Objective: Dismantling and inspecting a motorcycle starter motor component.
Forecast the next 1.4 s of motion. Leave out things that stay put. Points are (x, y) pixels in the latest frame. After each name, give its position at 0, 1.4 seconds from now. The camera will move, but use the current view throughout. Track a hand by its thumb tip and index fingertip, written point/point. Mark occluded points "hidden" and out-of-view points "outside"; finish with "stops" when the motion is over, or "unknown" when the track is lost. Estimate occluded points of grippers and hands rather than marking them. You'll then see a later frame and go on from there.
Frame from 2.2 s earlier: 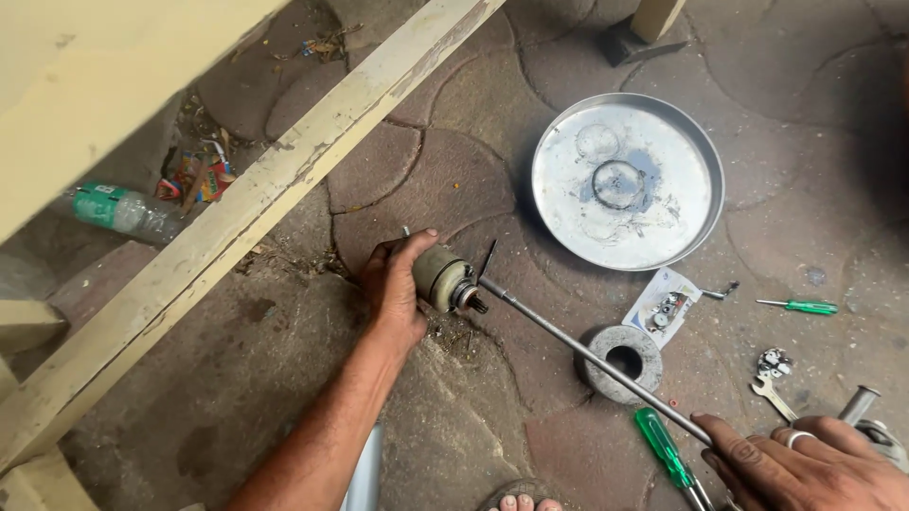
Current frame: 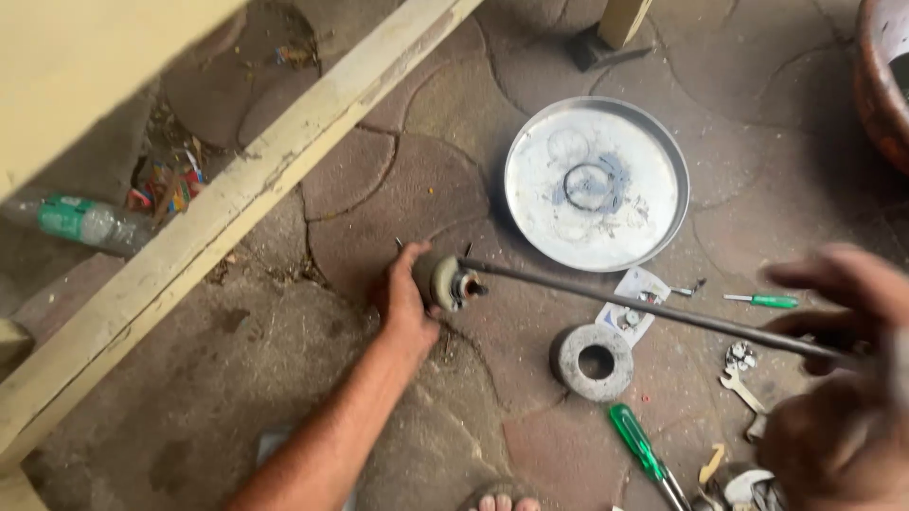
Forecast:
cylindrical starter motor with blue label: (442, 281) (484, 262)
steel T-handle socket wrench: (682, 317) (741, 295)
long dark through bolt: (460, 261) (516, 247)
left hand: (428, 247)/(425, 249) (473, 230)/(465, 236)
right hand: (887, 335)/(837, 298) outside/(892, 224)

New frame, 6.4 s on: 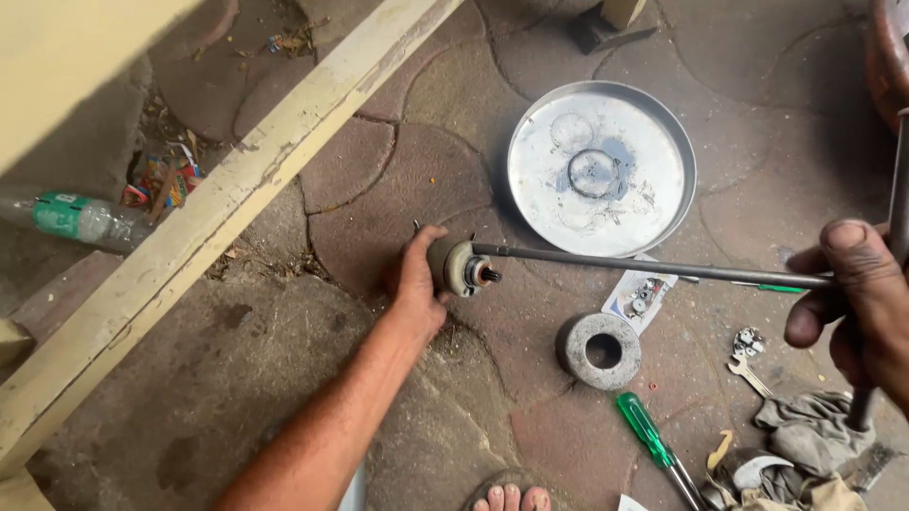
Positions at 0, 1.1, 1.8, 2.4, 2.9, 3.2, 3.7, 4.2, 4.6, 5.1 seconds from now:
cylindrical starter motor with blue label: (456, 265) (429, 247) (448, 254) (492, 286) (493, 289) (493, 287) (495, 287) (497, 290) (506, 284) (518, 281)
long dark through bolt: hidden (465, 260) (501, 280) (549, 307) (547, 310) (545, 312) (543, 309) (547, 312) (544, 306) (545, 302)
long dark through bolt: hidden (436, 222) (458, 227) (512, 261) (514, 265) (513, 263) (517, 263) (519, 267) (531, 262) (544, 258)
left hand: (444, 235)/(439, 241) (396, 215)/(421, 224) (417, 218)/(438, 228) (470, 251)/(477, 263) (470, 252)/(470, 260) (470, 253)/(470, 262) (473, 252)/(468, 261) (476, 255)/(472, 251) (485, 250)/(474, 254) (495, 249)/(493, 257)

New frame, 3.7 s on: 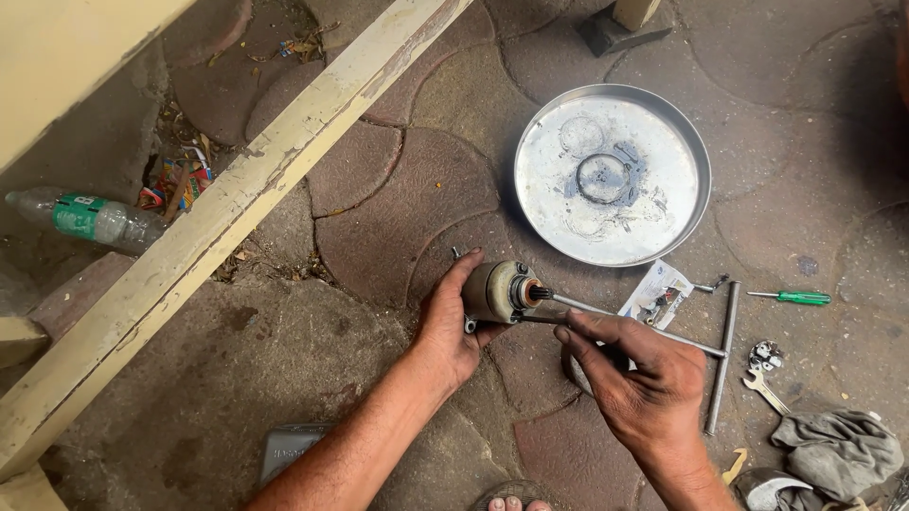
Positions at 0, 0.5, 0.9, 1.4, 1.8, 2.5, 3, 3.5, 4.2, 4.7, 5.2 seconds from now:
cylindrical starter motor with blue label: (498, 292) (500, 295) (509, 289) (522, 287) (523, 287) (526, 292) (523, 289) (527, 289) (573, 288) (538, 297) (526, 308)
long dark through bolt: (541, 319) (545, 323) (542, 316) (542, 313) (544, 314) hidden hidden hidden hidden (577, 322) (559, 345)
long dark through bolt: (521, 268) (523, 273) (535, 267) (549, 263) (552, 264) hidden hidden hidden hidden hidden hidden
left hand: (475, 257)/(472, 265) (478, 260)/(476, 255) (487, 255)/(478, 258) (497, 254)/(497, 261) (498, 255)/(496, 257) (496, 252)/(497, 254) (496, 251)/(493, 254) (501, 252)/(493, 252) (528, 248)/(534, 249) (500, 272)/(509, 255) (492, 268)/(501, 265)
right hand: (573, 337)/(577, 317) (575, 341)/(575, 323) (566, 335)/(568, 317) (551, 336)/(561, 314) (559, 335)/(568, 320) (559, 329)/(571, 320) (563, 328)/(572, 327) (570, 327)/(574, 333) (578, 334)/(617, 261) (567, 341)/(590, 312) (560, 360)/(576, 341)

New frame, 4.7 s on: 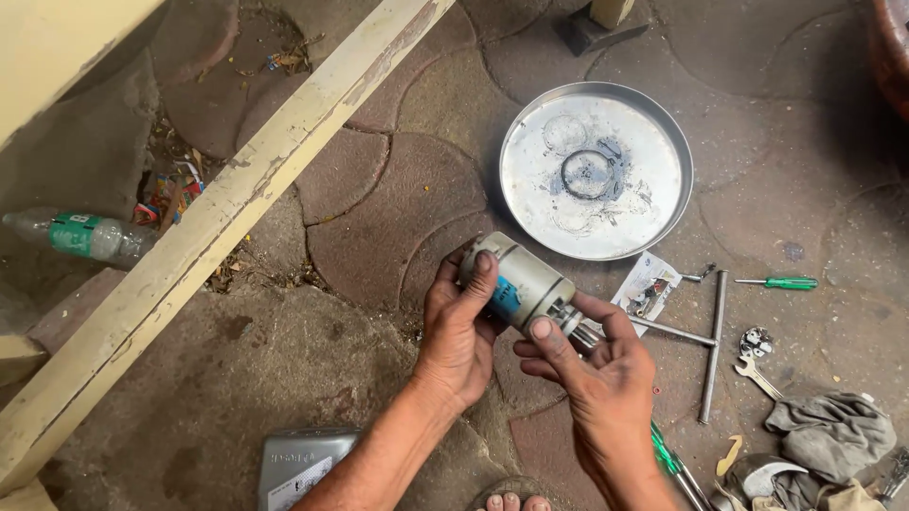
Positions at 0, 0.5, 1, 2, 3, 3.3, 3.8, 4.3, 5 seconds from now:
cylindrical starter motor with blue label: (521, 287) (510, 297) (515, 290) (731, 149) (661, 329) (657, 321) (650, 321) (662, 323) (659, 328)
long dark through bolt: (558, 308) (538, 329) (550, 322) (799, 214) (708, 351) (706, 348) (700, 344) (712, 349) (710, 358)
left hand: (481, 262)/(493, 247) (474, 259)/(486, 257) (454, 254)/(503, 253) (707, 59)/(702, 89) (609, 297)/(643, 285) (602, 289)/(628, 273) (597, 292)/(625, 283) (618, 288)/(627, 286) (598, 290)/(634, 282)
right hand: (550, 328)/(574, 300) (543, 346)/(557, 326) (548, 330)/(565, 325) (800, 252)/(831, 241) (709, 355)/(731, 348) (703, 365)/(726, 340) (705, 362)/(727, 337) (716, 365)/(736, 348) (708, 377)/(738, 352)

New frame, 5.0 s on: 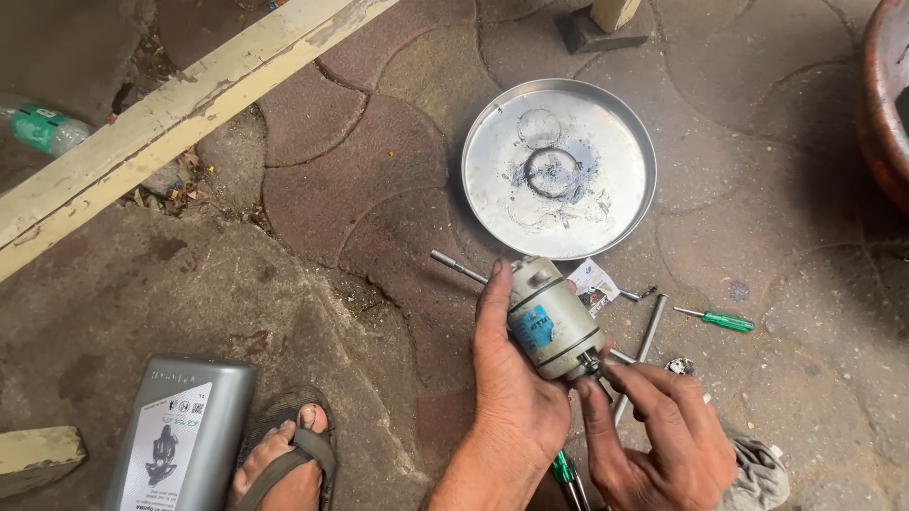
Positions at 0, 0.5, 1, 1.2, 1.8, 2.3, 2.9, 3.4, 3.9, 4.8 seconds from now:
cylindrical starter motor with blue label: (550, 321) (549, 327) (554, 334) (561, 339) (559, 329) (557, 320) (550, 320) (549, 329) (548, 330) (543, 336)
long dark through bolt: (589, 361) (591, 360) (569, 383) (579, 386) (578, 382) (594, 365) (597, 357) (591, 361) stops
left hand: (495, 269)/(544, 274) (493, 273)/(529, 278) (508, 273)/(534, 281) (522, 282)/(545, 299) (514, 283)/(526, 285) (498, 268)/(525, 276) (498, 276)/(544, 274) (500, 277)/(540, 282) (499, 277)/(543, 284) (490, 288)/(541, 293)
right hand: (585, 380)/(615, 359) (594, 370)/(613, 356) (577, 401)/(602, 337) (590, 403)/(603, 339) (579, 404)/(607, 376) (596, 381)/(617, 363) (602, 361)/(621, 358) (588, 371)/(606, 358) (586, 384)/(607, 367) (595, 378)/(610, 365)

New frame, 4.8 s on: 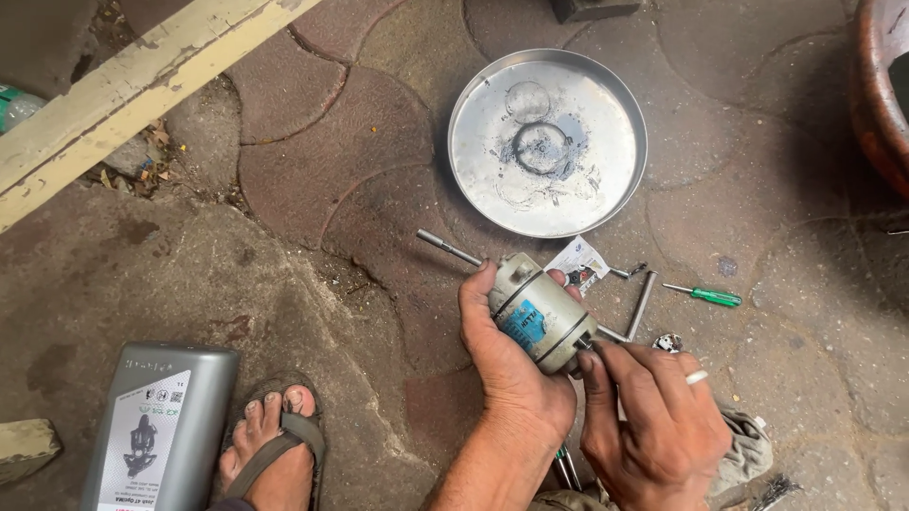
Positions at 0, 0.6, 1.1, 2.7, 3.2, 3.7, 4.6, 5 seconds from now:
cylindrical starter motor with blue label: (538, 315) (543, 318) (509, 326) (411, 267) (429, 278) (480, 264) (474, 255) (475, 258)
steel T-handle socket wrench: (473, 261) (473, 261) (473, 261) hidden (652, 364) (726, 250) (758, 304) (738, 308)
long dark through bolt: (585, 343) (588, 346) (548, 350) hidden (465, 271) hidden hidden hidden
left hand: (483, 268)/(536, 272) (487, 268)/(536, 274) (452, 277)/(499, 281) (357, 222)/(379, 238) (372, 246)/(418, 244) (413, 240)/(462, 230) (418, 227)/(467, 230) (418, 231)/(470, 235)
right hand: (592, 356)/(607, 344) (594, 350)/(606, 342) (573, 353)/(585, 342) unknown

